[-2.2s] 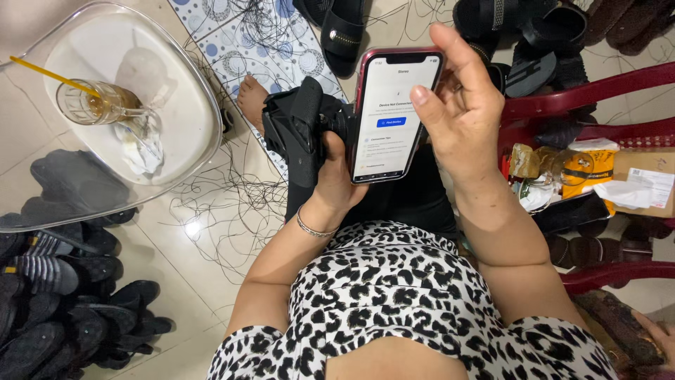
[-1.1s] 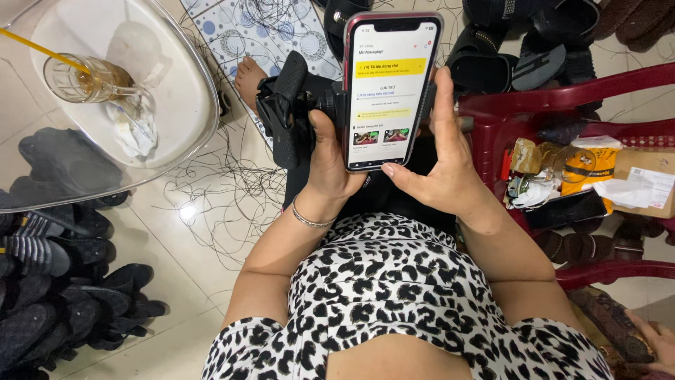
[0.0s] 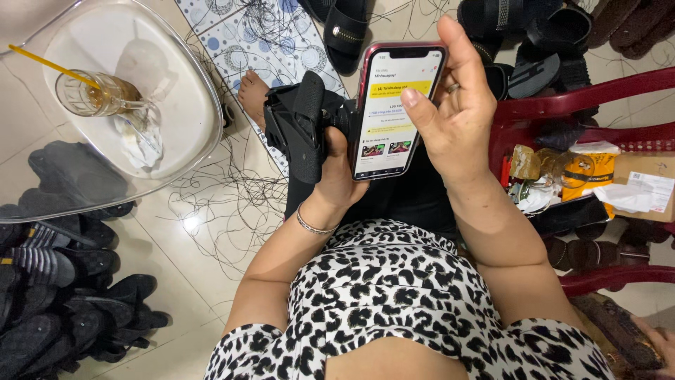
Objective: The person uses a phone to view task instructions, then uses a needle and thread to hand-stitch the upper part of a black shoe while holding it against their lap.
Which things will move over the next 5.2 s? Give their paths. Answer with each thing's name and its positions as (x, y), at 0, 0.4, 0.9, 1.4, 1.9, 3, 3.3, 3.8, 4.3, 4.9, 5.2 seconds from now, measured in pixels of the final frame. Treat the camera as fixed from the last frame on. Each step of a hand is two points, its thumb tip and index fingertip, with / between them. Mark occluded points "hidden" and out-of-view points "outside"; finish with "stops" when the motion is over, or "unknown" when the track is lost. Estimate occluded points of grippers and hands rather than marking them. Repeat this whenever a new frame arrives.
red-cased smartphone in a black strap mount: (394, 112) (389, 104) (403, 106) (396, 104) (391, 99) (423, 84) (406, 83) (404, 84) (402, 85) stops
left hand: (333, 131)/(393, 98) (326, 121)/(390, 100) (344, 108)/(399, 92) (332, 112)/(394, 97) (329, 114)/(390, 96) (355, 93)/(416, 78) (337, 98)/(406, 77) (336, 100)/(402, 79) (334, 104)/(401, 85) stops
right hand: (406, 90)/(448, 26) (439, 83)/(459, 37) (426, 114)/(417, 85) (457, 103)/(440, 77) (438, 113)/(460, 62) (466, 114)/(505, 63) (413, 143)/(468, 67) (400, 151)/(465, 69) (402, 144)/(460, 70) (399, 149)/(458, 73) (404, 143)/(457, 75)

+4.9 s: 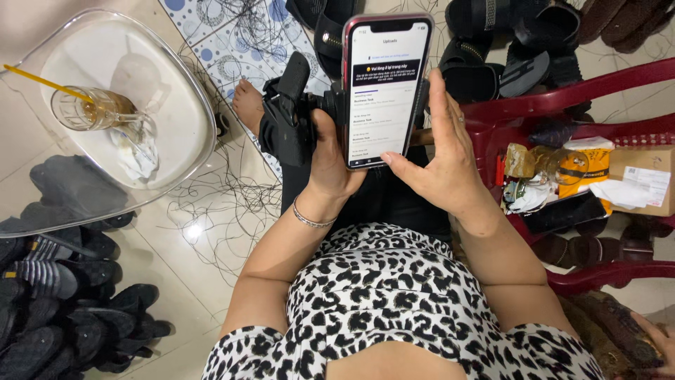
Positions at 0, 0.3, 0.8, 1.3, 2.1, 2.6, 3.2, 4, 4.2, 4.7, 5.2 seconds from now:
red-cased smartphone in a black strap mount: (384, 92) (382, 92) (382, 92) (379, 92) (380, 92) (378, 91) (379, 92) (377, 93) (377, 96) (375, 96) (370, 94)
left hand: (319, 114)/(385, 91) (318, 116)/(381, 89) (317, 116)/(383, 89) (314, 116)/(380, 92) (316, 115)/(377, 89) (315, 115)/(377, 91) (315, 115)/(381, 92) (313, 118)/(379, 95) (311, 121)/(381, 96) (309, 120)/(376, 97) (305, 119)/(372, 93)
right hand: (386, 153)/(438, 77) (391, 148)/(438, 80) (382, 153)/(437, 79) (393, 145)/(433, 80) (383, 159)/(435, 81) (385, 146)/(433, 80) (380, 154)/(433, 80) (376, 156)/(430, 81) (384, 144)/(429, 86) (378, 161)/(429, 90) (373, 160)/(423, 85)

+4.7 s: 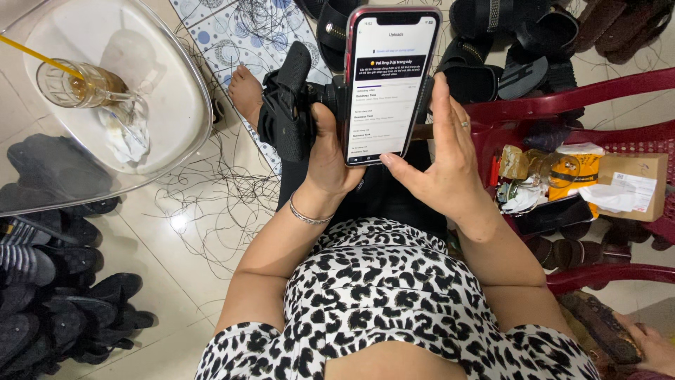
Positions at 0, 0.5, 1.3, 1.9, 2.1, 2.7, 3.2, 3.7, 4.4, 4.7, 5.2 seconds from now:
red-cased smartphone in a black strap mount: (388, 87) (383, 84) (376, 79) stops
left hand: (318, 107)/(388, 88) (315, 106)/(384, 83) (304, 94)/(370, 72) (308, 95)/(379, 73) (304, 92)/(375, 74) (304, 98)/(372, 77) (308, 103)/(375, 81) (302, 95)/(368, 74) (305, 98)/(372, 78) stops
right hand: (385, 153)/(444, 82) (381, 152)/(438, 78) (386, 171)/(372, 155) (386, 173)/(372, 157) (390, 163)/(376, 149) (417, 157)/(402, 134) (422, 149)/(403, 126) (411, 163)/(393, 145) (390, 168)/(375, 152) (392, 158)/(378, 143) (387, 171)/(374, 157)

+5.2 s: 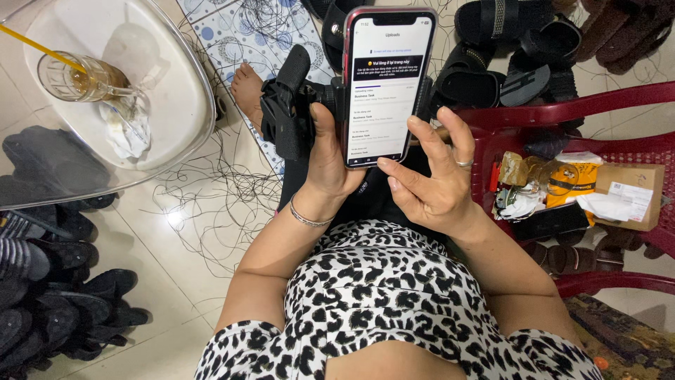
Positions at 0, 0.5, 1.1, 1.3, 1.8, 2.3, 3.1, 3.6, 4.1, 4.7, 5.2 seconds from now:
left hand: (314, 103)/(379, 88) (315, 101)/(379, 85) (320, 108)/(393, 94) (320, 108)/(392, 94) (321, 109)/(393, 89) (322, 110)/(394, 96) (316, 106)/(387, 89) (313, 108)/(381, 84) (316, 109)/(384, 85) (317, 103)/(380, 78) (311, 104)/(379, 78)
right hand: (393, 177)/(380, 162) (404, 154)/(389, 136) (372, 182)/(356, 166) (374, 181)/(361, 160) (386, 160)/(371, 143) (374, 182)/(358, 164) (394, 173)/(380, 161) (400, 158)/(386, 138) (389, 158)/(444, 84) (402, 144)/(443, 82) (399, 152)/(442, 82)

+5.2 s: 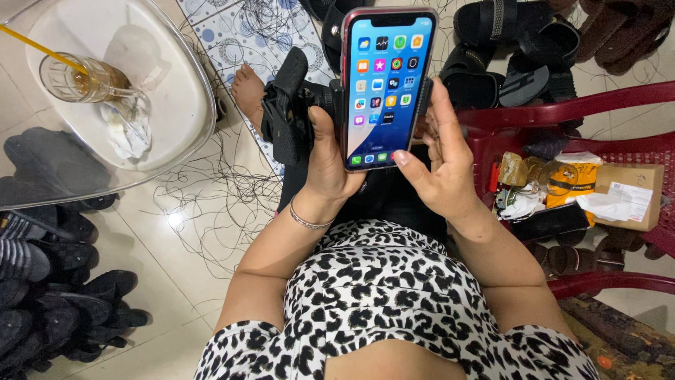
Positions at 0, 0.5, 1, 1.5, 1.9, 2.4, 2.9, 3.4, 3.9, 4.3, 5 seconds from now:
left hand: (310, 105)/(377, 79) (327, 117)/(394, 95) (318, 113)/(389, 90) (319, 112)/(382, 89) (318, 113)/(389, 92) (318, 112)/(384, 90) (319, 112)/(386, 91) (318, 111)/(389, 90) (319, 112)/(384, 89) (319, 113)/(388, 90) (316, 114)/(381, 88)
right hand: (396, 152)/(439, 82) (414, 130)/(440, 74) (392, 160)/(445, 75) (384, 161)/(447, 79) (387, 152)/(444, 78) (384, 160)/(446, 81) (390, 155)/(444, 80) (393, 149)/(446, 79) (385, 160)/(448, 79) (397, 144)/(444, 79) (389, 153)/(443, 80)

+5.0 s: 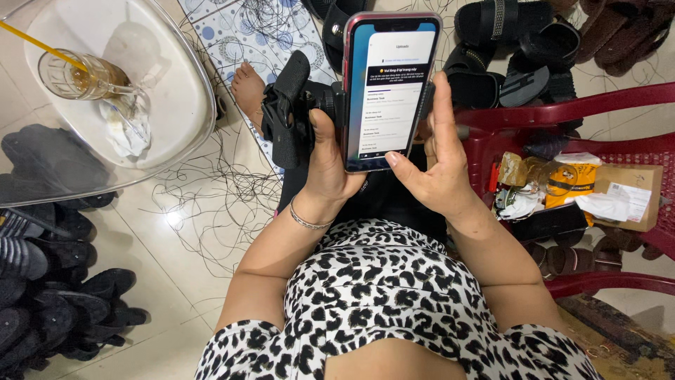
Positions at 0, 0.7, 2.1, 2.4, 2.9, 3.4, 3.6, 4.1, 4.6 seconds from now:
left hand: (316, 113)/(382, 88) (312, 115)/(376, 85) (310, 114)/(379, 90) (309, 114)/(375, 89) (306, 113)/(371, 86) (305, 111)/(373, 84) (306, 113)/(373, 85) (300, 101)/(367, 80) (299, 103)/(367, 82)
right hand: (389, 152)/(444, 80) (384, 158)/(441, 81) (376, 165)/(442, 84) stops

